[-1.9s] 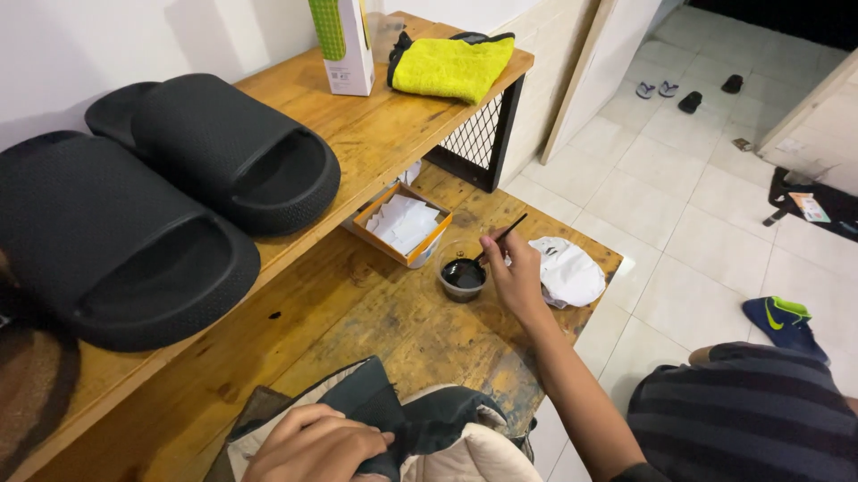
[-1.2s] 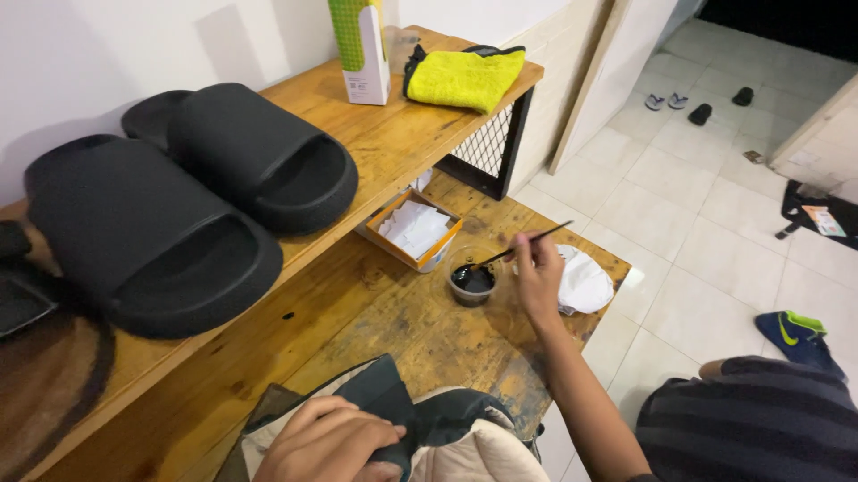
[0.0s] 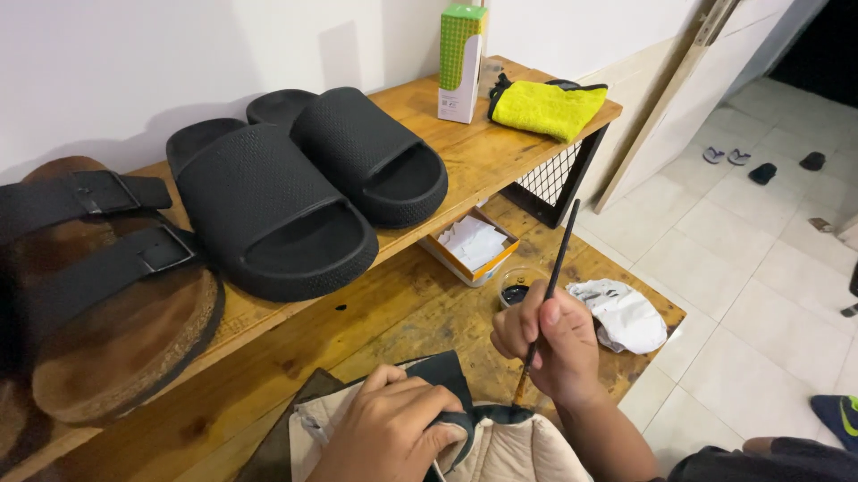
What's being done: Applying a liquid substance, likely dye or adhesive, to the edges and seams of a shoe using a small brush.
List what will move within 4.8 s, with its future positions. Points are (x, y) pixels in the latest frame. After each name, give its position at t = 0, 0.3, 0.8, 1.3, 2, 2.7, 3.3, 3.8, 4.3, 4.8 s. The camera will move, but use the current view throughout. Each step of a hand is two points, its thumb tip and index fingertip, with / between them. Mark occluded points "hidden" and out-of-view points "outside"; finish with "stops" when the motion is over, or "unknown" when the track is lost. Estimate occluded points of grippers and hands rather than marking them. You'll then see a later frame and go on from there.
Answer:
thin black paintbrush: (547, 305) (545, 305) (544, 299) (551, 301) (557, 304) (561, 303) (564, 305) (568, 304) (600, 325) (611, 329)
left hand: (451, 418)/(445, 420) (466, 421)/(450, 420) (467, 425)/(451, 420) (466, 423)/(454, 419) (466, 424)/(452, 421) (467, 415)/(453, 425) stops
right hand: (548, 308)/(532, 338) (546, 309)/(529, 341) (547, 304)/(531, 336) (553, 304)/(536, 336) (559, 312)/(542, 343) (563, 309)/(545, 340) (565, 314)/(545, 343) (570, 314)/(549, 343) (598, 339)/(563, 360) (605, 345)/(569, 365)

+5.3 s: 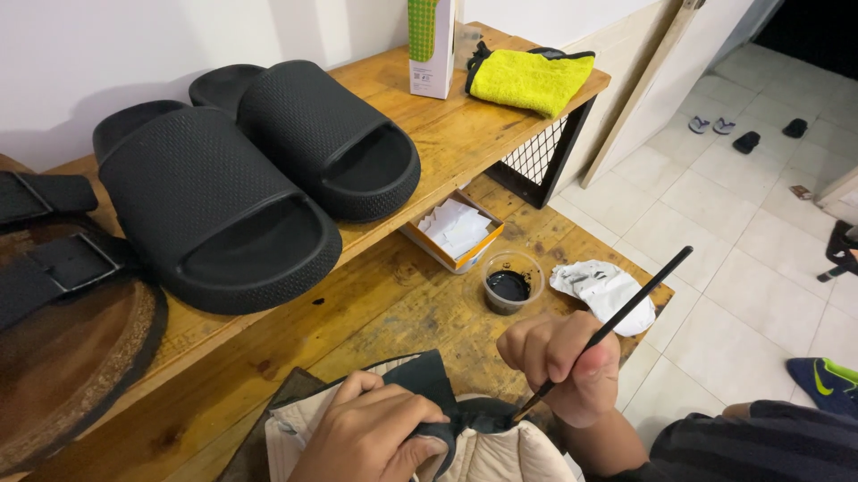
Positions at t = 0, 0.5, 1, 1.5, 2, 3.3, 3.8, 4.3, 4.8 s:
thin black paintbrush: (602, 335) (616, 343) (622, 349) (649, 401) (659, 425) (665, 430) (669, 427) (667, 421) (658, 426)
right hand: (593, 355)/(557, 374) (606, 365)/(563, 382) (608, 372)/(563, 389) (653, 419)/(593, 412) (649, 442)/(587, 425) (656, 447)/(592, 428) (665, 446)/(601, 424) (659, 441)/(599, 422) (651, 445)/(589, 426)

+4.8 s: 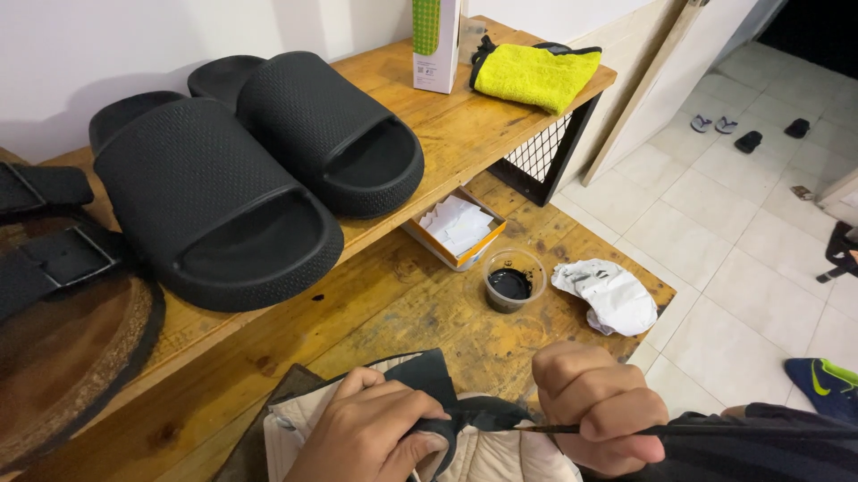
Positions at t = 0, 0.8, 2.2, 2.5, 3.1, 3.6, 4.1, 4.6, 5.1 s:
thin black paintbrush: (664, 430) (663, 430) (554, 244) (532, 251) (526, 253) (523, 255) (524, 254) (544, 244) (564, 292)
left hand: (444, 433)/(436, 423) (444, 433)/(435, 425) (440, 430)/(431, 425) (442, 426)/(435, 423) (437, 429)/(433, 424) (437, 433)/(432, 425) (435, 429)/(433, 423) (432, 429)/(428, 425) (427, 424)/(427, 422)
right hand: (657, 449)/(593, 428) (653, 449)/(589, 426) (539, 244)/(535, 258) (521, 251)/(529, 263) (513, 255)/(522, 263) (511, 256)/(521, 265) (512, 254)/(522, 261) (527, 244)/(529, 257) (564, 288)/(540, 311)

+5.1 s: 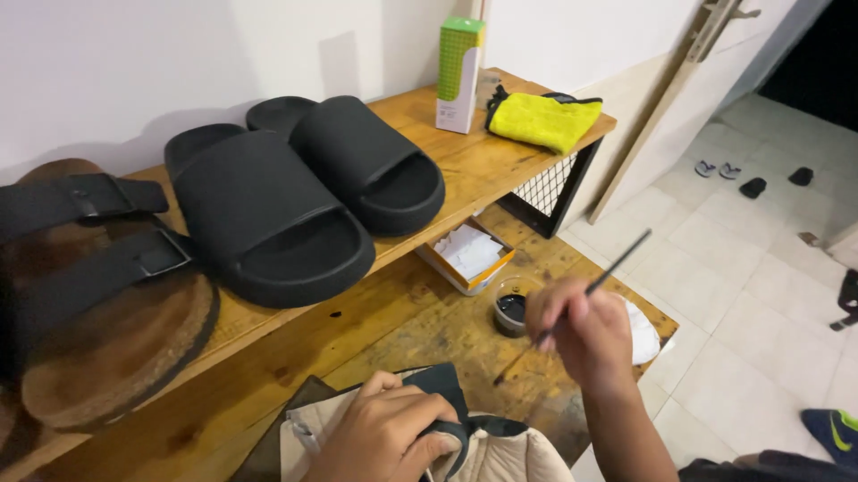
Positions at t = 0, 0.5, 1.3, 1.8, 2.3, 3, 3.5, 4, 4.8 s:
thin black paintbrush: (574, 305) (644, 396) (637, 426) (627, 431) (604, 436) (559, 447) (552, 444) (556, 445) (587, 436)
left hand: (444, 429)/(443, 427) (463, 430)/(444, 431) (460, 419)/(449, 432) (462, 418)/(447, 435) (457, 422)/(445, 435) (461, 417)/(445, 421) (456, 414)/(440, 425) (452, 417)/(438, 424) (469, 434)/(441, 452)
right hand: (573, 302)/(552, 323) (629, 404)/(592, 413) (650, 432)/(601, 426) (572, 431)/(585, 433) (564, 433)/(582, 437) (566, 452)/(562, 444) (555, 444)/(553, 434) (548, 439)/(556, 443) (598, 442)/(606, 435)

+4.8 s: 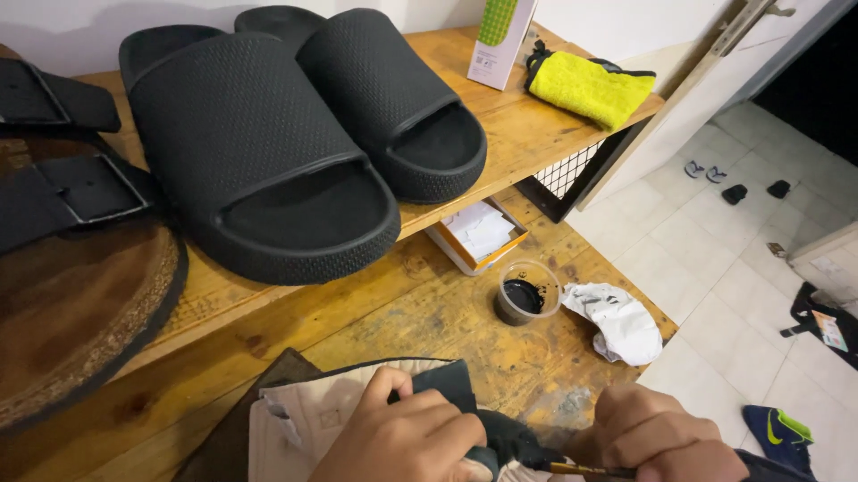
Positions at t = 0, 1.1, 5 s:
thin black paintbrush: (630, 474) (691, 448) hidden
left hand: (479, 448)/(445, 467) outside (452, 442)/(445, 456)
right hand: outside/(652, 475) (694, 461)/(629, 460) unknown

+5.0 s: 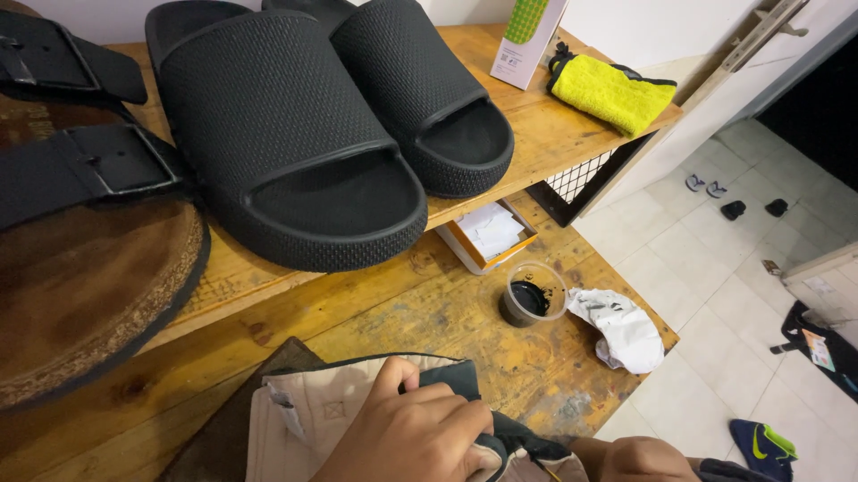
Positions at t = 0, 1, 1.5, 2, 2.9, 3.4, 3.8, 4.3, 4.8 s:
thin black paintbrush: hidden hidden hidden (606, 481) (592, 479) (585, 478) (634, 478) (708, 478) outside
left hand: (457, 440)/(451, 453) (472, 436)/(458, 452) (471, 435)/(454, 453) (450, 439)/(454, 455) (471, 425)/(463, 427) (472, 425)/(457, 427) (472, 426)/(453, 428) (467, 431)/(459, 422) (467, 434)/(461, 421)

